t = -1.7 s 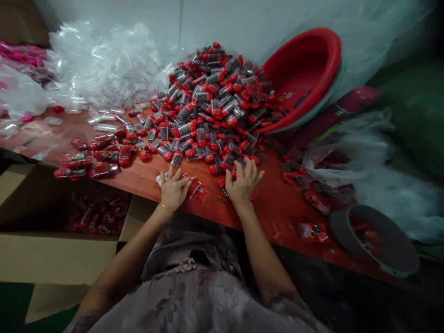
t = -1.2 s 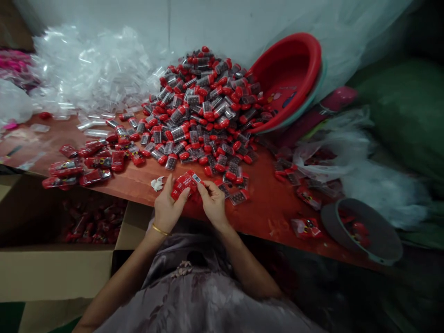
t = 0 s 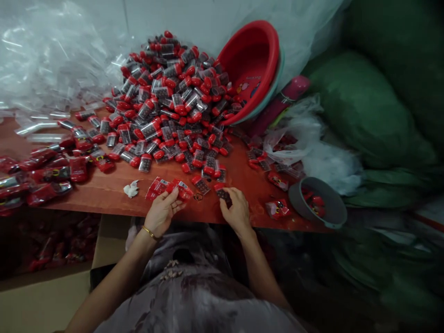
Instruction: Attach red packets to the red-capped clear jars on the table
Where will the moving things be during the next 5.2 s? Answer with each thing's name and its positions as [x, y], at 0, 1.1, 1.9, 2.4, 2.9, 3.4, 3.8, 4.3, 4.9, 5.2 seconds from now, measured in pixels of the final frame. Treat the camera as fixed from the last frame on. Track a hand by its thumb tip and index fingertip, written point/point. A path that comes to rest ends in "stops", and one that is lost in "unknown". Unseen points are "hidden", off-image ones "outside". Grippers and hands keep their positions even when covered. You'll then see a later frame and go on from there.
red printed packet: [180, 190] [187, 198] [186, 195] [187, 190] [178, 194] [185, 192] [174, 192] hidden hidden hidden
red-capped clear jar: [223, 194] [210, 213] [199, 206] [194, 201] [184, 201] [189, 196] [176, 195] hidden hidden hidden
left hand: [182, 188]/[177, 192] [187, 189]/[184, 199] [195, 200]/[191, 198] [193, 197]/[193, 203] [199, 201]/[202, 202] [194, 202]/[195, 211] [180, 199]/[182, 208] [47, 225]/[74, 217] [164, 190]/[165, 186] [161, 189]/[161, 183]
right hand: [222, 197]/[223, 188] [218, 215]/[214, 211] [210, 209]/[204, 208] [204, 208]/[198, 207] [191, 213]/[186, 220] [194, 206]/[190, 215] [181, 207]/[178, 214] [202, 194]/[201, 183] [201, 196]/[203, 185] [192, 196]/[192, 187]

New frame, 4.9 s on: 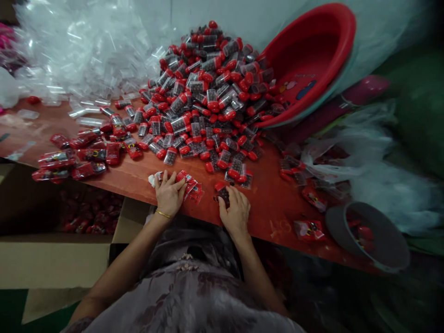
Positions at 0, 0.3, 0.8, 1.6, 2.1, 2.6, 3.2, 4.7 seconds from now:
red printed packet: [185, 182] [185, 182] [191, 185] [191, 187] [199, 194] [197, 189] [195, 188] [193, 185]
red-capped clear jar: [223, 194] [223, 189] [225, 193] [223, 193] [214, 213] [209, 205] [202, 199] [198, 194]
left hand: [185, 185]/[186, 181] [183, 183]/[184, 178] [193, 192]/[194, 190] [192, 178]/[191, 184] [199, 188]/[197, 191] [206, 195]/[200, 192] [207, 193]/[203, 196] [207, 193]/[205, 195]
right hand: [221, 198]/[225, 187] [214, 197]/[214, 187] [198, 191]/[195, 198] [226, 198]/[228, 190] [222, 212]/[213, 213] [218, 208]/[210, 205] [210, 207]/[205, 201] [202, 207]/[203, 205]

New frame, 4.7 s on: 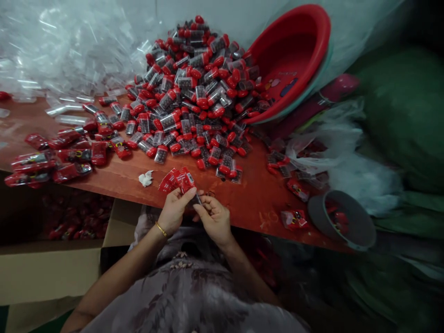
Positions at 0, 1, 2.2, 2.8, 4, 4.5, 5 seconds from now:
red printed packet: hidden [179, 183] [185, 181] [192, 187] [196, 190] [200, 199] [198, 185]
red-capped clear jar: [225, 165] [229, 180] [236, 180] [236, 180] [224, 207] [215, 209] [210, 198]
right hand: [195, 204]/[196, 201] [224, 183]/[228, 175] [202, 186]/[197, 182] [204, 186]/[201, 199] [226, 206]/[219, 204] [214, 210]/[211, 214] [212, 202]/[207, 204]

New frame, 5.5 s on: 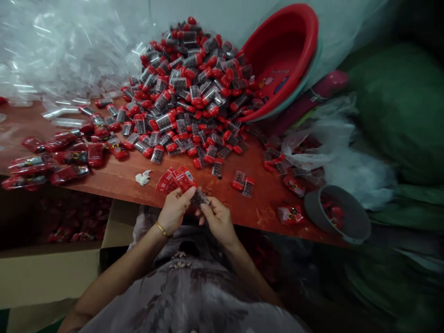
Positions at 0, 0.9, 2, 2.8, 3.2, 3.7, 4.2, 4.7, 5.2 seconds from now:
red printed packet: hidden hidden [177, 183] [177, 179] [175, 173] [178, 171] [187, 175] [194, 179] [197, 182]
red-capped clear jar: [239, 180] [239, 180] [228, 178] stops
left hand: [196, 186]/[195, 188] [199, 189]/[201, 197] unknown
right hand: [201, 202]/[198, 203] [198, 201]/[196, 205] [222, 184]/[229, 172] [204, 184]/[203, 178] [182, 173]/[180, 179] [188, 171]/[187, 180] [199, 171]/[195, 179] [202, 182]/[197, 186] [236, 182]/[229, 172]

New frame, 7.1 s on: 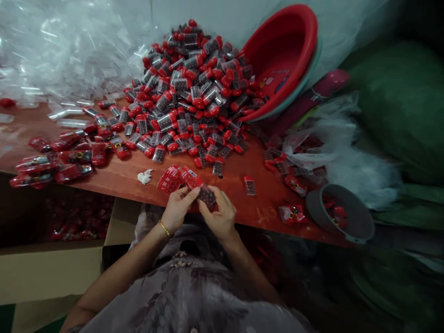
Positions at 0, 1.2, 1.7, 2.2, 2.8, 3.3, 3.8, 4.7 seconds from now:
red printed packet: [191, 179] [176, 178] [175, 179] hidden hidden hidden hidden hidden
red-capped clear jar: [205, 194] [187, 187] [177, 184] hidden hidden hidden hidden hidden
red printed packet: hidden hidden hidden [175, 180] [178, 177] [186, 169] [191, 166] [191, 175]
red-capped clear jar: [250, 185] [250, 185] [250, 185] [225, 181] [218, 186] [223, 186] stops
left hand: [201, 189]/[201, 189] [186, 177]/[188, 178] [169, 185]/[175, 187] [106, 188]/[114, 185] [177, 173]/[178, 171] [180, 177]/[175, 164] [182, 172]/[181, 173] [195, 174]/[193, 176]
right hand: [201, 198]/[204, 188] [192, 197]/[192, 195] [184, 188]/[187, 195] [220, 185]/[230, 175] [214, 187]/[217, 178] [191, 168]/[192, 180] [199, 166]/[200, 178] [205, 178]/[202, 187]

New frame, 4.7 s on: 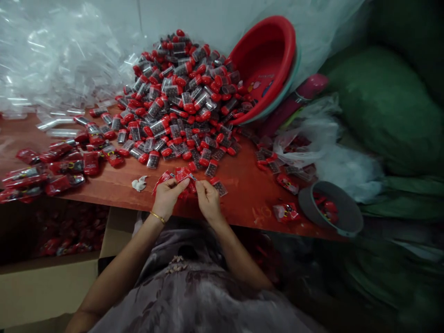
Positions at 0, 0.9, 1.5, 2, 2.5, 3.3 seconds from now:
red printed packet: [186, 180] [190, 184] [188, 189] [188, 188] stops
red-capped clear jar: [219, 190] [211, 206] [201, 204] [198, 202] [198, 207] [198, 197]
left hand: [190, 179]/[188, 181] [189, 182]/[186, 190] [193, 188]/[194, 189] [188, 185]/[185, 193] [186, 184]/[186, 192] [197, 193]/[195, 195]
right hand: [199, 182]/[197, 191] [216, 203]/[208, 202] [205, 201]/[201, 209] [206, 202]/[197, 199] [205, 214]/[197, 199] [201, 203]/[203, 187]

